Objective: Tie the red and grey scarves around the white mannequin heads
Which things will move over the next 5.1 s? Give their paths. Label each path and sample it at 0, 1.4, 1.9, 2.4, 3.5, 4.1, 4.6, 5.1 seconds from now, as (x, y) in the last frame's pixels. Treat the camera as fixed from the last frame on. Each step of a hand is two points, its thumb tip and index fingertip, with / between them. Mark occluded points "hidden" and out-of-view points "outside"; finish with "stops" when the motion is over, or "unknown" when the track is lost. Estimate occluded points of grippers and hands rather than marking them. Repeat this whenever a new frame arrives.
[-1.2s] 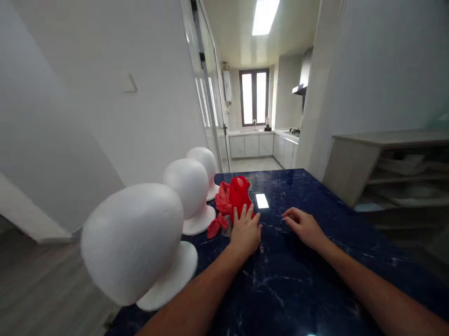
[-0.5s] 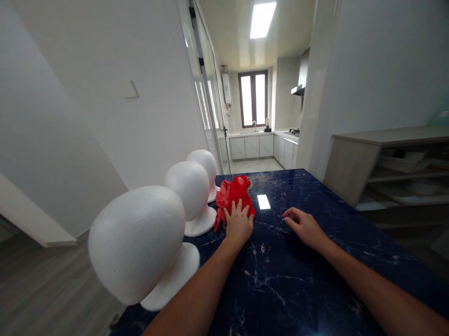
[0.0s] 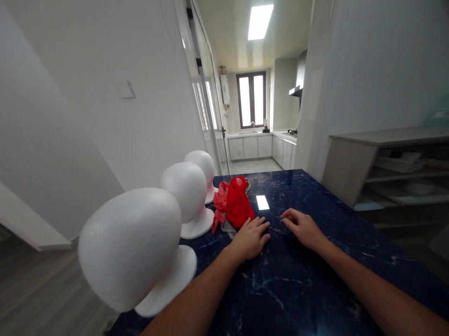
white foam mannequin head: (136, 249) (136, 249) (136, 249) (136, 249) (136, 249) (206, 226) (241, 215) (272, 194)

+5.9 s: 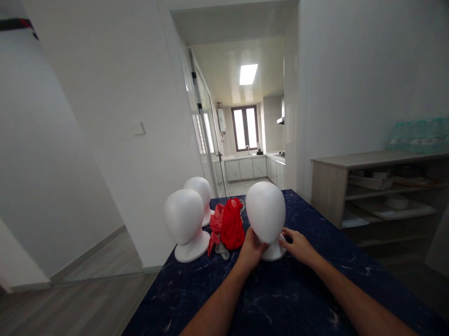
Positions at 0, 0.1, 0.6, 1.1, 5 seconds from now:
deep red scarf: (232, 224) (232, 224) (233, 214) (233, 220) (285, 236)
left hand: (271, 243)/(260, 224) (271, 243)/(260, 225) (241, 236)/(240, 224) (234, 239)/(230, 235) (211, 250)/(210, 244)
right hand: (281, 240)/(275, 233) (281, 240)/(276, 233) (295, 225)/(292, 227) (294, 227)/(293, 228) unknown

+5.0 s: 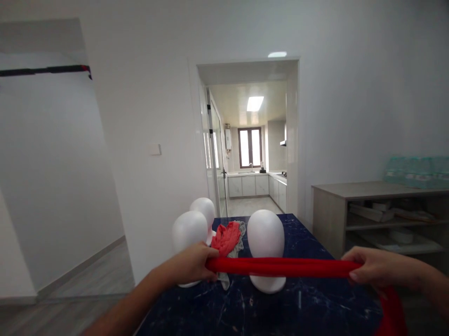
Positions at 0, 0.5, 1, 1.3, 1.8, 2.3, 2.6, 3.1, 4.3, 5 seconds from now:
deep red scarf: (284, 268) (291, 192) (290, 256) (289, 270) (278, 273) (277, 281) (276, 284) (271, 282) (269, 293) (286, 283)
left hand: (215, 277)/(214, 270) (229, 198)/(232, 198) (241, 266)/(236, 275) (265, 298)/(271, 291) (276, 287)/(273, 279) (280, 288)/(273, 269) (281, 287)/(272, 266) (277, 289)/(269, 266) (267, 280)/(261, 270) (249, 286)/(252, 263)

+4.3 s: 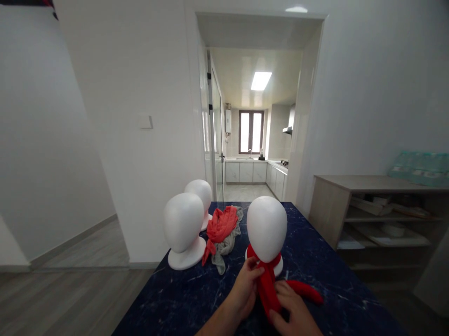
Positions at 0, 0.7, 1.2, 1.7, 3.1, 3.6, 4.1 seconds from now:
white foam mannequin head: (267, 235) (267, 235) (266, 235) (266, 236) hidden hidden (290, 200)
deep red scarf: (267, 282) (284, 274) (291, 267) (295, 261) hidden hidden (284, 214)
left hand: (266, 270)/(260, 258) (246, 273)/(249, 250) unknown
right hand: (268, 313)/(265, 313) (320, 283)/(306, 264) (347, 277)/(341, 272) (372, 265)/(371, 269) unknown

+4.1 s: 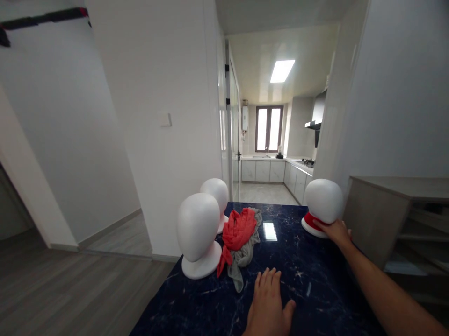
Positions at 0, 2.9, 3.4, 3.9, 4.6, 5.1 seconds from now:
white foam mannequin head: (323, 205) (417, 223) stops
white foam mannequin head: (199, 232) (295, 260) stops
deep red scarf: (315, 223) (330, 228) stops
coral red scarf: (239, 230) (239, 230) (243, 226) (243, 236) (246, 274) outside
left hand: (292, 306)/(281, 273) (304, 294)/(279, 251) (240, 248)/(237, 236) unknown
right hand: (317, 222)/(328, 216) (306, 296)/(297, 258) (323, 276)/(312, 261) (321, 272)/(313, 261) (353, 304)/(319, 299) outside

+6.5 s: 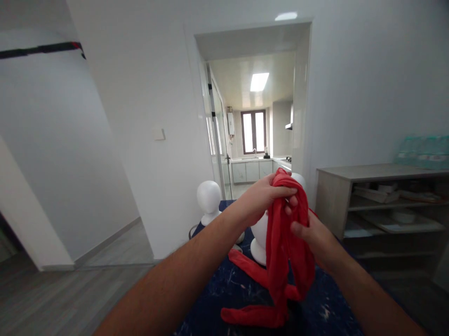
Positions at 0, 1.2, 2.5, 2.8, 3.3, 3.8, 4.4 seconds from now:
coral red scarf: (286, 238) (282, 192) (276, 257) (274, 259) (272, 259) (270, 258) (267, 256)
left hand: (300, 192)/(303, 185) (227, 174)/(229, 172) (268, 262)/(272, 250) (267, 266)/(271, 255) (263, 262)/(267, 253) (266, 264)/(270, 253) (267, 264)/(271, 250)
right hand: (286, 222)/(281, 204) (289, 197)/(290, 198) (281, 234)/(280, 238) (277, 236)/(279, 240) (276, 252)/(276, 250) (274, 255)/(271, 255) (271, 266)/(266, 253)

